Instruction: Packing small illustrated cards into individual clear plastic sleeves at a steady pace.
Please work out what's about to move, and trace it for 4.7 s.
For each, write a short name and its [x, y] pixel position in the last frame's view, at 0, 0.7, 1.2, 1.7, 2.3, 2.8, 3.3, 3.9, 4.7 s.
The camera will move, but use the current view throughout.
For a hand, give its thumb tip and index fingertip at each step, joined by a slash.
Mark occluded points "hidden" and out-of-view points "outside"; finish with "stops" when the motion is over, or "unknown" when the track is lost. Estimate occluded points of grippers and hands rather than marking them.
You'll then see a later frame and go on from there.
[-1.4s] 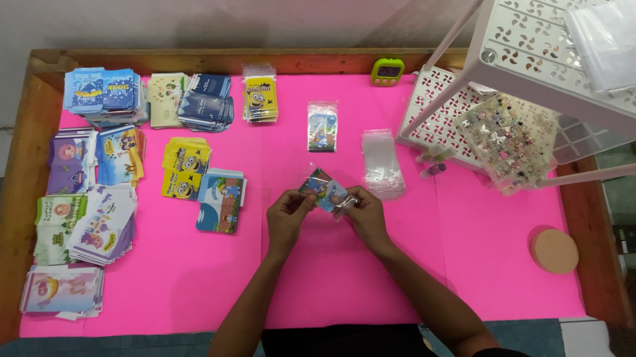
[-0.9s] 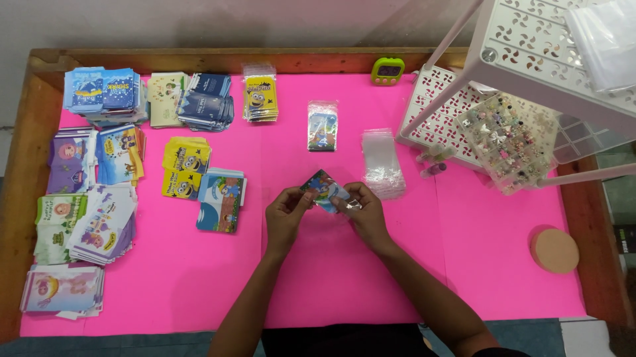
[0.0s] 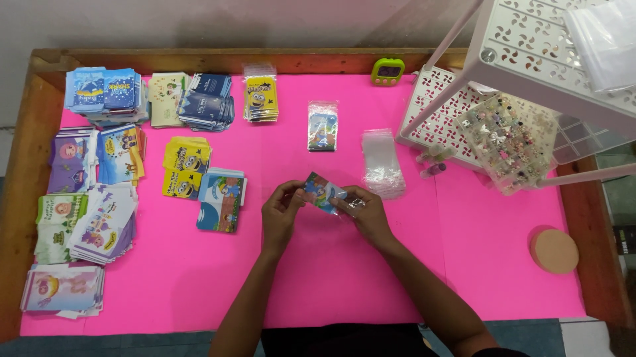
blue cartoon card in clear plastic sleeve: [325, 193] [302, 190] [326, 188] [327, 189] [332, 185] [331, 186] [335, 193] [340, 231] [332, 215]
left hand: [302, 191]/[302, 186] [314, 203]/[304, 184] [315, 199]/[315, 195] [316, 198]/[315, 194] [326, 201]/[324, 196] [320, 199]/[320, 193] [321, 204]/[320, 200] [335, 214]/[334, 212] [320, 203]/[323, 207]
right hand: [332, 202]/[337, 194] [354, 182]/[338, 183] [335, 196]/[336, 194] [336, 197]/[337, 194] [326, 204]/[333, 194] [332, 205]/[340, 187] [350, 190]/[344, 180] [332, 205]/[337, 197] [355, 180]/[349, 178]

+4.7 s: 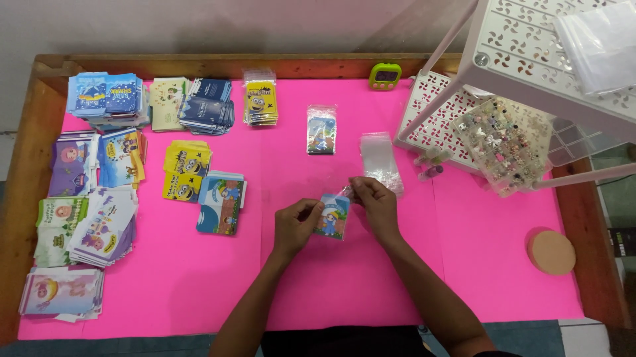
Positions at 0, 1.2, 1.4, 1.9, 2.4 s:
blue cartoon card in clear plastic sleeve: [332, 216] [323, 132] stops
right hand: [355, 182]/[349, 180] [327, 153]/[341, 147] [322, 145]/[331, 137] [317, 151]/[329, 144] [313, 154]/[309, 142]

